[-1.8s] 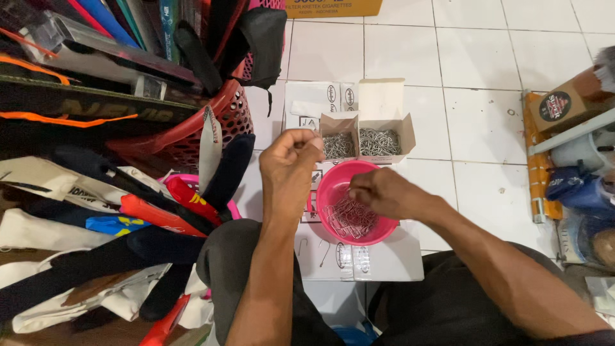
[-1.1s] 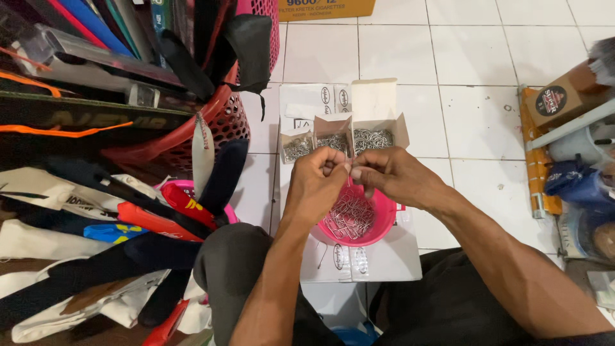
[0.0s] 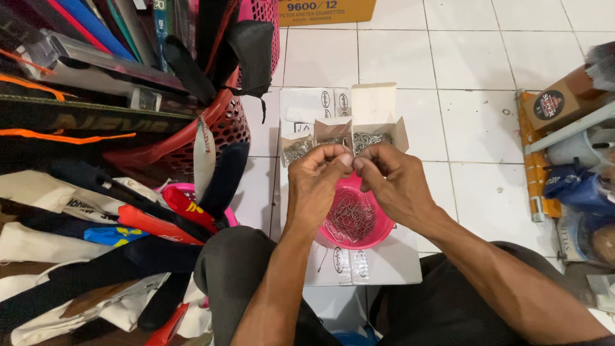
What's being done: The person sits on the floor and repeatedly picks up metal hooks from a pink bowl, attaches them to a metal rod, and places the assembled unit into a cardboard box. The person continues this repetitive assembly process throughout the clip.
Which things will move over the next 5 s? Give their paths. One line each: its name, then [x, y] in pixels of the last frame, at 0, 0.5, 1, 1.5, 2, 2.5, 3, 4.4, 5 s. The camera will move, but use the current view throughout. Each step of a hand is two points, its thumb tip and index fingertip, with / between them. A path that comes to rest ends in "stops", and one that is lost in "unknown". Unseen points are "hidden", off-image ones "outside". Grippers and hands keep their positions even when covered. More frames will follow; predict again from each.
silver fishing hook: [347, 151] [347, 151] [256, 129] [259, 130] [286, 135] [296, 138] [317, 145] [344, 156] [350, 153]
silver fishing hook: hidden hidden hidden hidden hidden hidden [354, 187] [356, 161] [355, 154]
left hand: [348, 158]/[350, 151] [347, 159]/[350, 154] [266, 139]/[265, 133] [264, 138]/[265, 136] [286, 143]/[289, 139] [298, 145]/[301, 141] [318, 153]/[323, 149] [349, 160]/[351, 158] [352, 160]/[351, 154]
right hand: [359, 161]/[356, 164] [357, 164]/[355, 165] [325, 162]/[329, 161] [311, 157]/[316, 159] [343, 214]/[347, 213] [347, 208]/[354, 215] [359, 194]/[354, 201] [364, 159]/[359, 154] [364, 163]/[357, 163]

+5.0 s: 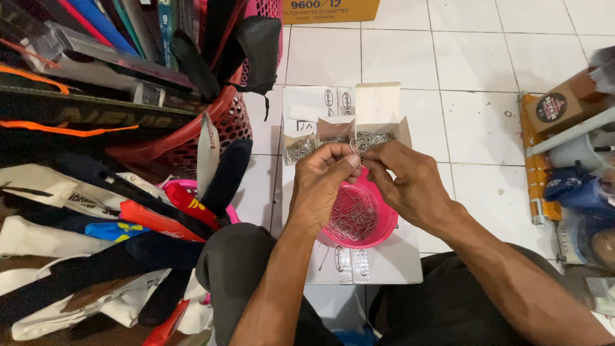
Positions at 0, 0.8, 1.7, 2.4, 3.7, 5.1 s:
silver fishing hook: [354, 151] [353, 148] [261, 126] [276, 128] [342, 131] [354, 135]
silver fishing hook: hidden hidden hidden hidden [358, 177] [367, 153]
left hand: [355, 159]/[355, 153] [356, 157]/[356, 152] [265, 135]/[264, 130] [281, 136]/[281, 134] [340, 134]/[344, 133] [354, 140]/[357, 137]
right hand: [367, 161]/[361, 161] [369, 159]/[368, 163] [325, 163]/[331, 162] [329, 171]/[333, 172] [364, 190]/[353, 186] [371, 154]/[371, 154]

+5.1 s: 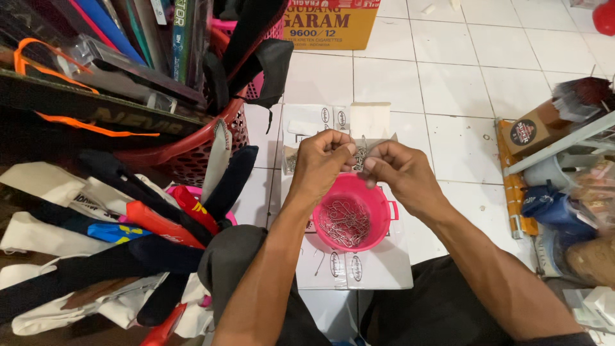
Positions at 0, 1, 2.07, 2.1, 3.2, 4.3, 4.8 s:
silver fishing hook: [352, 143] [351, 148] [323, 133] [322, 132] [326, 135] [327, 135] [349, 164]
silver fishing hook: hidden hidden hidden hidden hidden [347, 193] [357, 172]
left hand: [352, 148]/[355, 145] [354, 153]/[356, 148] [321, 137]/[325, 137] [320, 137]/[325, 137] [323, 139]/[328, 137] [328, 141]/[332, 139] [346, 166]/[353, 164]
right hand: [367, 162]/[366, 162] [361, 163]/[361, 166] [341, 223]/[334, 209] [339, 224]/[332, 209] [342, 210]/[348, 217] [356, 198]/[352, 202] [361, 175]/[357, 176]

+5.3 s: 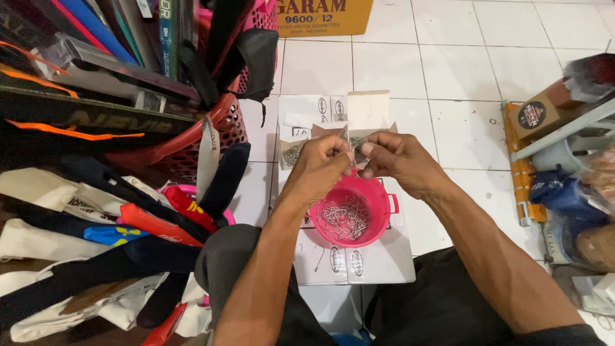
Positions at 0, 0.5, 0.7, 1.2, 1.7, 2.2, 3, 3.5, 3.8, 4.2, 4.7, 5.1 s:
silver fishing hook: [348, 152] [346, 138] [348, 139] [349, 140] [334, 132] [332, 131] [333, 133] [336, 136] [345, 155] [350, 168] [346, 157] [345, 143]
silver fishing hook: hidden hidden hidden hidden hidden hidden hidden [347, 188] [352, 186] [355, 176] [356, 167] [359, 157]
left hand: [347, 157]/[353, 153] [345, 147]/[349, 143] [350, 148]/[353, 144] [352, 147]/[353, 141] [333, 139]/[337, 137] [332, 138]/[335, 135] [331, 139]/[335, 136] [334, 141]/[338, 139] [343, 159]/[349, 156] [346, 172]/[353, 171] [346, 160]/[349, 156] [344, 149]/[347, 144]
right hand: [362, 148]/[357, 149] [359, 158]/[356, 161] [357, 154]/[357, 157] [355, 158]/[355, 161] [382, 150]/[385, 154] [348, 203]/[346, 200] [347, 202]/[349, 205] [356, 192]/[347, 195] [360, 187]/[352, 193] [362, 183]/[355, 192] [354, 186]/[349, 184] [351, 173]/[353, 174]

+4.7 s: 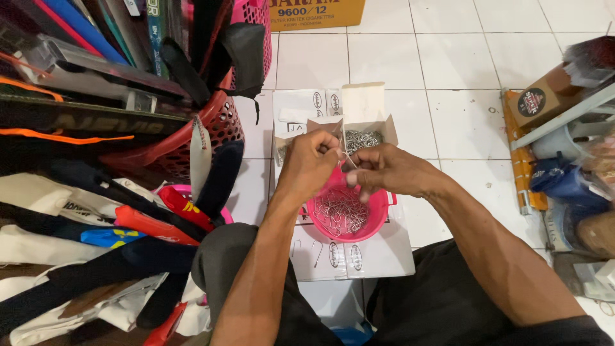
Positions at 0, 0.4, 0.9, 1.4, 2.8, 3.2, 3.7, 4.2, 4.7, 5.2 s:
silver fishing hook: [339, 151] [337, 137] [333, 139] [337, 137] [343, 136] [336, 135] [312, 121] [310, 122] [314, 126] [328, 137]
silver fishing hook: [350, 161] [352, 150] [355, 180] [352, 151] [349, 142] [351, 143] hidden hidden hidden hidden
left hand: [338, 154]/[342, 150] [336, 143]/[339, 137] [331, 143]/[334, 138] [336, 142]/[339, 137] [345, 144]/[347, 137] [335, 138]/[341, 131] [310, 130]/[316, 128] [309, 126]/[315, 124] [313, 131]/[318, 130] [328, 141]/[332, 139]
right hand: [347, 180]/[343, 178] [345, 167]/[346, 168] [360, 187]/[357, 193] [357, 157]/[357, 161] [353, 152]/[353, 151] [357, 148]/[354, 147] [335, 145]/[340, 148] [344, 208]/[345, 206] [349, 211]/[352, 209] [357, 177]/[351, 177]

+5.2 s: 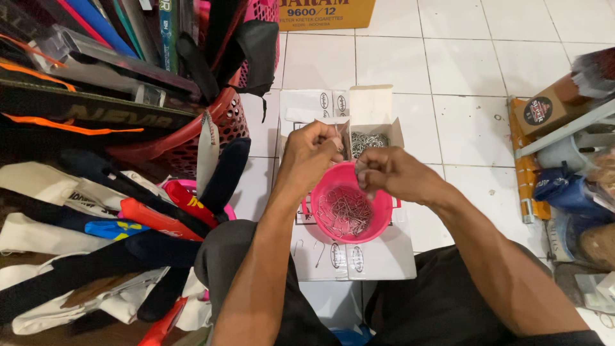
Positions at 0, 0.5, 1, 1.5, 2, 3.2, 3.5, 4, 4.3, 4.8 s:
silver fishing hook: [336, 137] [352, 149] [349, 136] [353, 136] [354, 139] [315, 124] [319, 127] [324, 130] [331, 135] [345, 163]
silver fishing hook: [358, 168] [361, 162] [357, 153] [365, 141] [361, 142] hidden hidden hidden hidden hidden
left hand: [336, 142]/[340, 140] [354, 152]/[358, 147] [351, 142]/[353, 138] [356, 142]/[357, 137] [356, 147]/[357, 142] [314, 132]/[320, 130] [317, 134]/[323, 132] [322, 137]/[328, 136] [328, 142]/[334, 141] [341, 165]/[348, 166]
right hand: [363, 179]/[357, 178] [360, 169]/[361, 174] [357, 161]/[357, 161] [367, 144]/[364, 151] [363, 149]/[360, 155] [351, 208]/[350, 207] [343, 209]/[345, 210] [350, 207]/[349, 205] [354, 193]/[349, 197] [362, 183]/[358, 187]

